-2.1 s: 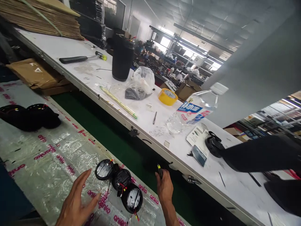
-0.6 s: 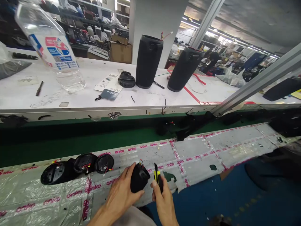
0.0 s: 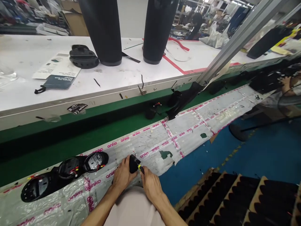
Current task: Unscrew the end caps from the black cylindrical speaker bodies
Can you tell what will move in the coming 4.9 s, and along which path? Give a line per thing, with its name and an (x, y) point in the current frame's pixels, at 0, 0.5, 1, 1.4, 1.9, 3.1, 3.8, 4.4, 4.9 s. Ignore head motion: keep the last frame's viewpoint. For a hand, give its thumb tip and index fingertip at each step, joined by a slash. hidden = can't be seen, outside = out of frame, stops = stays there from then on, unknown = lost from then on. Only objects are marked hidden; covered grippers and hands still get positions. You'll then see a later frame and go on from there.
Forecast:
yellow and black utility knife: (141, 168) (141, 168) (141, 168) (141, 168) (142, 167) (140, 165) (139, 162) (137, 163) (136, 161)
right hand: (143, 173)/(142, 170) (143, 173)/(142, 170) (143, 173)/(142, 170) (144, 173)/(144, 171) (146, 171)/(145, 170) (144, 168)/(143, 167) (140, 166)/(140, 165) stops

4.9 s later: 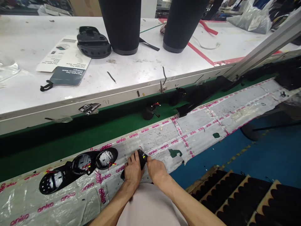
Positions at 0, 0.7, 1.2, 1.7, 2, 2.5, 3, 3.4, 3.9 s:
yellow and black utility knife: (146, 158) (145, 159) (148, 161) (148, 162) (146, 157) (150, 160) (155, 166) (160, 171) (154, 181)
black cylindrical speaker body: (138, 162) (137, 160) (138, 160) (138, 161) (138, 160) (138, 159) (134, 167) (131, 177) (130, 188)
left hand: (142, 165)/(136, 151) (141, 165)/(136, 151) (140, 167)/(136, 151) (140, 167)/(137, 151) (140, 166)/(137, 149) (139, 166)/(135, 150) (141, 168)/(137, 152) (139, 173)/(136, 152) (139, 191)/(133, 161)
right hand: (151, 163)/(149, 161) (148, 163)/(149, 162) (150, 165)/(150, 164) (151, 165)/(151, 165) (150, 164)/(149, 161) (150, 162)/(149, 161) (155, 169)/(154, 165) (160, 174)/(156, 167) (156, 186)/(152, 181)

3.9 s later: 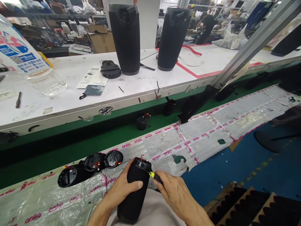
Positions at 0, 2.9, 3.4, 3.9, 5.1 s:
yellow and black utility knife: (155, 177) (158, 141) (165, 165) hidden (150, 178)
black cylindrical speaker body: (134, 191) (40, 197) stops
black cylindrical speaker body: (142, 122) (135, 155) (128, 192) (126, 199) (126, 199)
right hand: (156, 181)/(153, 177) (148, 144)/(148, 137) (157, 167)/(153, 157) unknown

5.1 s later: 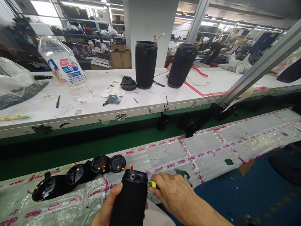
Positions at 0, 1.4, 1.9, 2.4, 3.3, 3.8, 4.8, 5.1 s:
yellow and black utility knife: (154, 185) (157, 190) (155, 191) (152, 191) (152, 190) (153, 190) (154, 191) (161, 180)
left hand: (123, 181)/(145, 190) (126, 186)/(140, 191) (124, 190)/(134, 181) (121, 183)/(144, 193) stops
right hand: (154, 188)/(154, 185) (155, 194)/(158, 192) (153, 196)/(158, 194) (148, 195)/(150, 193) (149, 194)/(149, 190) (149, 194)/(150, 191) (151, 194)/(154, 195) (155, 183)/(153, 185)

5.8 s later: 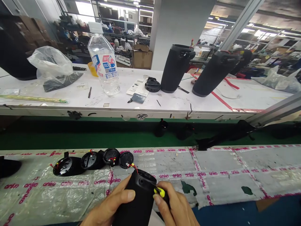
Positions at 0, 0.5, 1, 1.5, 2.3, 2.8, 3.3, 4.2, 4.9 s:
yellow and black utility knife: (162, 193) (154, 195) (154, 195) (154, 195) (152, 194) (151, 186) (156, 185) (156, 190) (150, 186)
black cylindrical speaker body: (137, 198) (132, 199) (132, 200) (133, 200) (133, 199) (136, 194) (137, 193) (138, 196) (138, 192)
left hand: (134, 192)/(145, 179) (135, 195)/(141, 172) (137, 194)/(140, 170) (142, 194)/(137, 170) (141, 195)/(134, 168) (138, 183)/(138, 168) (140, 180)/(142, 168) (144, 188)/(142, 168) (141, 177)/(137, 165)
right hand: (160, 197)/(156, 187) (153, 197)/(151, 192) (157, 196)/(154, 193) (157, 199)/(157, 197) (154, 196)/(155, 195) (148, 192)/(154, 187) (154, 189)/(158, 186) (154, 194)/(158, 190) (152, 192)/(150, 192)

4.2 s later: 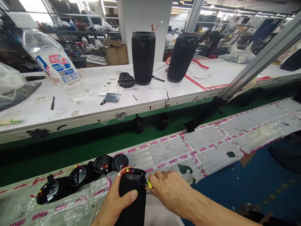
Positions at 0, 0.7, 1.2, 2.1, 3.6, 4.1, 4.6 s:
yellow and black utility knife: (150, 185) (143, 183) (143, 181) (138, 181) hidden (124, 140) (126, 133)
black cylindrical speaker body: (132, 198) (130, 194) (129, 192) (125, 188) (96, 202) (90, 193) (89, 192)
black cylindrical speaker body: (138, 124) (138, 124) (138, 124) (138, 124) (138, 124) (138, 124) (102, 137)
left hand: (135, 188)/(132, 168) (130, 179)/(127, 167) (132, 177)/(122, 162) (130, 177)/(116, 164) (100, 206)/(89, 191) (96, 192)/(79, 188) (68, 218)/(53, 213)
right hand: (149, 189)/(152, 184) (146, 188)/(144, 189) (144, 185)/(145, 187) (141, 185)/(141, 185) unknown

